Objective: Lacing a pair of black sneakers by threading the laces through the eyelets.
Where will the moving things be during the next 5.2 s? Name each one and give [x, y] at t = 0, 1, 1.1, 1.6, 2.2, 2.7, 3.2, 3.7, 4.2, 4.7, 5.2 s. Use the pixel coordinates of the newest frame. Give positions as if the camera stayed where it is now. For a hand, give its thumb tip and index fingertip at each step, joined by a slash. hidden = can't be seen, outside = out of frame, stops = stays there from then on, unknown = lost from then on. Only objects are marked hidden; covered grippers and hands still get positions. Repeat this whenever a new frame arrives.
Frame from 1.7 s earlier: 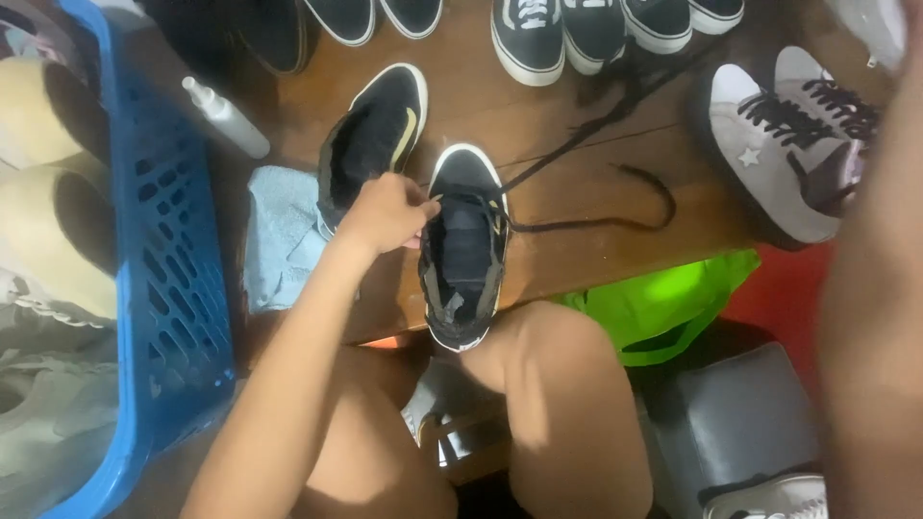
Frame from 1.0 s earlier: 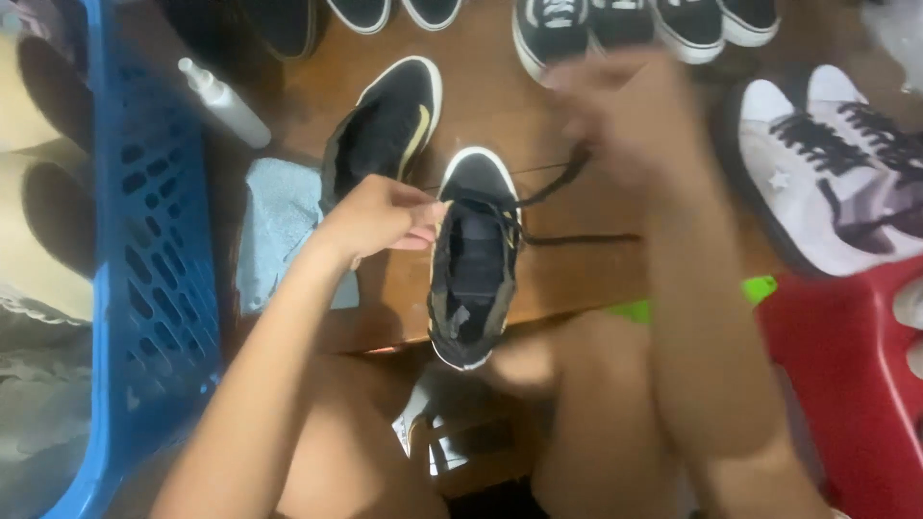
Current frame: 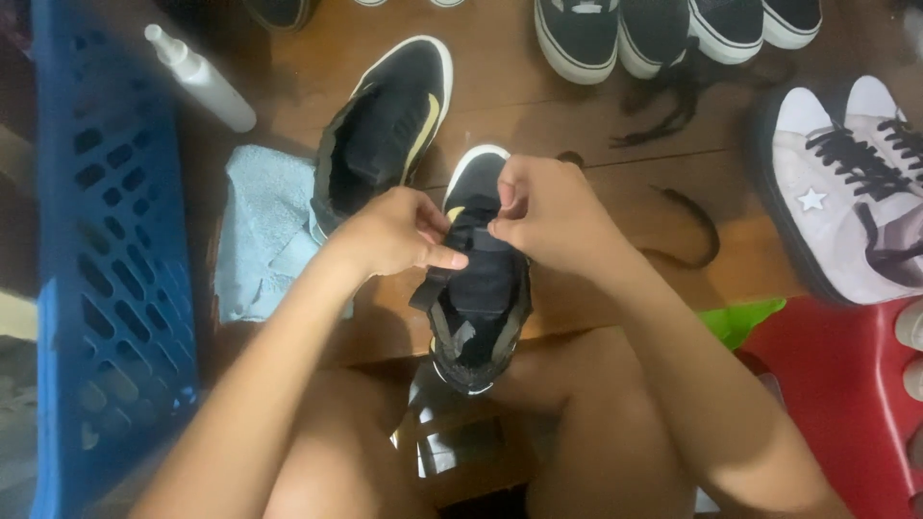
black shoelace: [505, 225] [486, 229] [471, 224] [461, 221] stops
left hand: [462, 267]/[442, 229] [463, 262]/[445, 228] [454, 247]/[445, 223] [445, 235]/[451, 224] [438, 237]/[445, 227] [441, 240]/[451, 228] [442, 237]/[453, 227] [444, 233]/[452, 226] [450, 229]/[453, 221] [441, 241]/[444, 230] [429, 239]/[432, 217]
right hand: [496, 226]/[497, 207] [478, 222]/[482, 213] [474, 220]/[481, 208] [469, 225]/[468, 212] [464, 207]/[465, 209] [471, 220]/[464, 216] [463, 224]/[460, 226] [476, 234]/[469, 224] [481, 233]/[481, 234] [480, 239]/[482, 238] [476, 237]/[475, 233]

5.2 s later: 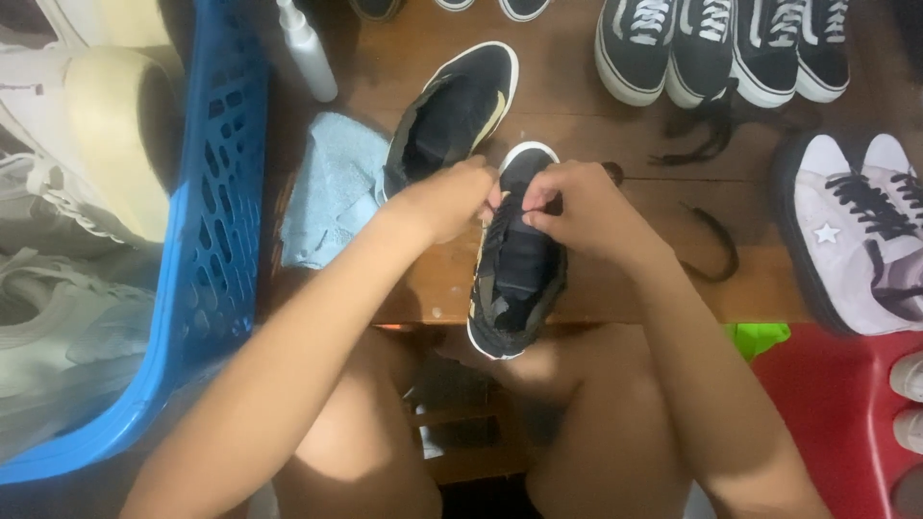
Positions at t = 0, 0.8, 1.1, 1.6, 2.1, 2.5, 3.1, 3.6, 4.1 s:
black sneaker with yellow stripe, partly laced: [519, 254] [518, 253] [517, 253] [515, 253] [509, 262] [520, 246] [549, 237] stops
black sneaker with yellow stripe, unlaced: [448, 121] [448, 121] [448, 121] [448, 121] [448, 121] [448, 121] [443, 139] stops
black shoelace: [515, 209] [512, 209] [511, 209] [511, 211] [498, 208] [517, 194] [547, 186] stops
left hand: [482, 217]/[486, 199] [500, 216]/[503, 211] [496, 218]/[496, 220] [468, 227]/[468, 204] [470, 224]/[461, 215] [471, 209]/[471, 209] [487, 182]/[491, 182] [519, 202]/[517, 199] [483, 209]/[479, 199]
right hand: [528, 218]/[529, 214] [523, 211]/[522, 213] [522, 212]/[521, 209] [507, 244]/[506, 195] [515, 241]/[501, 191] [546, 226]/[532, 161] [574, 212]/[567, 149] [567, 207]/[580, 137] [570, 215]/[577, 135]

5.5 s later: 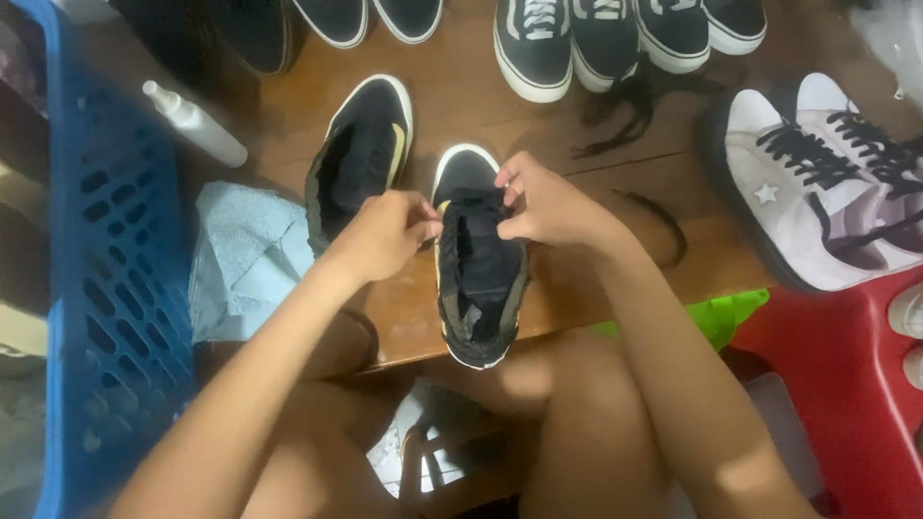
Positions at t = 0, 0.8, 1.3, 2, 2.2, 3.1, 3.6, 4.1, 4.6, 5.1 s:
black sneaker with yellow stripe, partly laced: [479, 255] [478, 256] [458, 259] [464, 260] [466, 263] [449, 274] stops
black sneaker with yellow stripe, unlaced: [358, 161] [366, 172] [371, 142] [361, 138] stops
black shoelace: [461, 206] [441, 217] [441, 217] [440, 218] [440, 220] [434, 226] [436, 224] [440, 227] [449, 218] [459, 208]
left hand: [434, 230]/[434, 226] [316, 177]/[306, 178] [339, 144]/[318, 133] [426, 238]/[417, 238] [414, 247]/[409, 228] [390, 225]/[402, 246] [165, 121]/[220, 191] [82, 13]/[147, 120] [424, 135]/[471, 181] [537, 242]/[497, 184]
right hand: [495, 234]/[504, 185] [487, 232]/[511, 198] [477, 231]/[483, 209] [471, 245]/[490, 232] [474, 250]/[495, 243] [466, 246]/[492, 255] outside/[625, 35] [540, 49]/[584, 77] [534, 76]/[554, 89] [463, 240]/[475, 259]

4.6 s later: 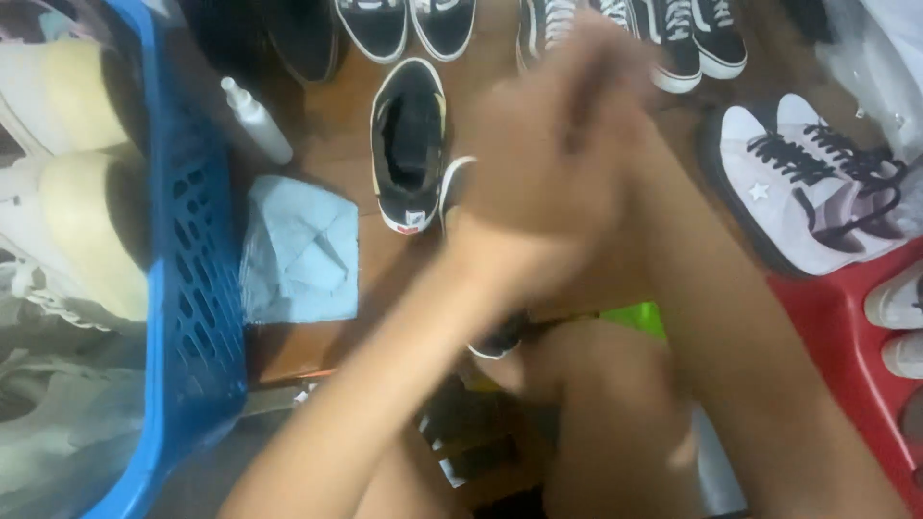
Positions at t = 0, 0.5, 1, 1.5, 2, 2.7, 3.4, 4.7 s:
black shoelace: [506, 196] [519, 185] [533, 172] [518, 166] [494, 190] [486, 195] [472, 200] [483, 190]
left hand: [609, 60]/[611, 108] [628, 178]/[578, 146] [513, 150]/[527, 172] [505, 141]/[486, 181] [462, 156]/[460, 184] [430, 179]/[400, 178] [485, 195]/[488, 181] [391, 31]/[401, 49]
right hand: [562, 87]/[577, 100] [515, 217]/[526, 233] [524, 160]/[536, 202] [517, 151]/[528, 193] [491, 155]/[497, 194] [481, 169]/[488, 204] [488, 188]/[500, 218] [507, 194]/[537, 201]

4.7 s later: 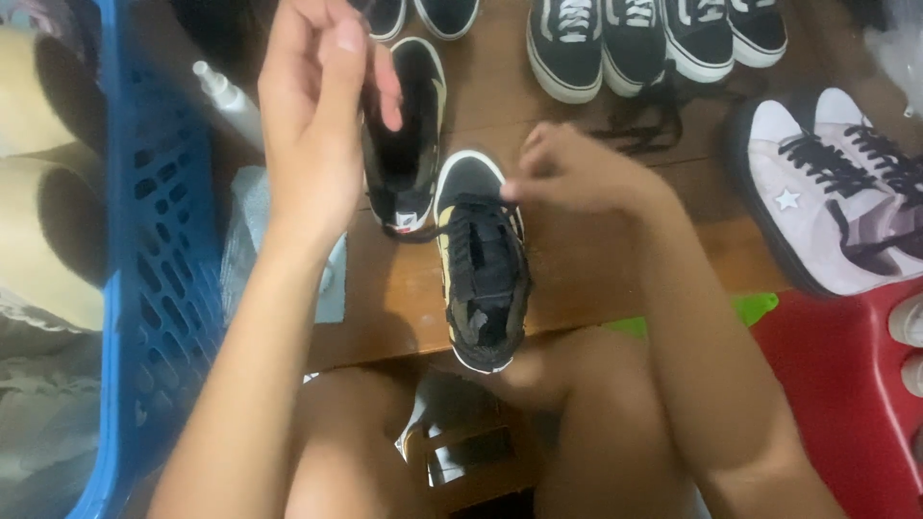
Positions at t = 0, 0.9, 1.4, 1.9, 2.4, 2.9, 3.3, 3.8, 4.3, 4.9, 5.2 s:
black shoelace: [476, 206] [482, 208] [491, 211] [506, 217] [514, 217] [518, 219] [534, 219] [529, 219] [534, 219] [520, 222] [525, 221]
left hand: [357, 29]/[373, 49] [435, 94]/[441, 101] [471, 170]/[481, 175] [496, 229]/[493, 229] [500, 232]/[495, 217] [502, 232]/[497, 221] [462, 255]/[468, 202] [457, 249]/[466, 193] [447, 253]/[457, 208] [500, 236]/[507, 230] [500, 251]/[516, 226]
right hand: [508, 200]/[541, 208] [545, 133]/[564, 119] [520, 222]/[513, 221] [524, 226]/[512, 219] [524, 227]/[509, 218] [524, 223]/[513, 221] [644, 208]/[640, 205] [615, 217]/[610, 212] [566, 220]/[564, 213] [526, 228]/[524, 235] [531, 234]/[526, 244]

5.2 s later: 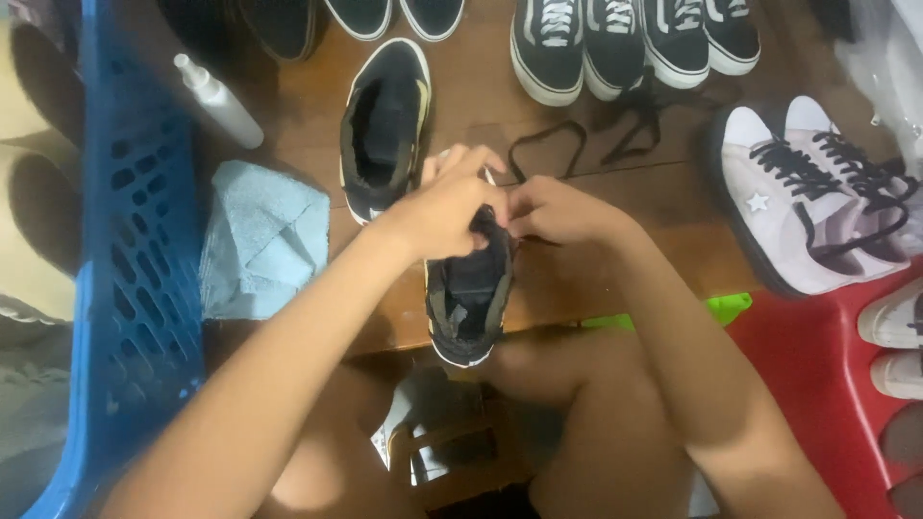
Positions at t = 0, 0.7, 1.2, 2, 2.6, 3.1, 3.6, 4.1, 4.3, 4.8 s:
left hand: [480, 248]/[495, 223] [457, 223]/[456, 207] [445, 237]/[430, 244] [440, 236]/[433, 239] [447, 239]/[435, 230] [438, 233]/[435, 236] [434, 232]/[436, 228] [431, 233]/[438, 230] [448, 231]/[441, 230] [458, 252]/[440, 227]
right hand: [510, 232]/[505, 242] [578, 248]/[576, 251] [496, 229]/[498, 227] [508, 213]/[536, 229] [681, 130]/[703, 182] [884, 114]/[895, 110] [788, 47]/[804, 51] [548, 117]/[527, 128] [533, 147]/[537, 171] [491, 207]/[486, 204]

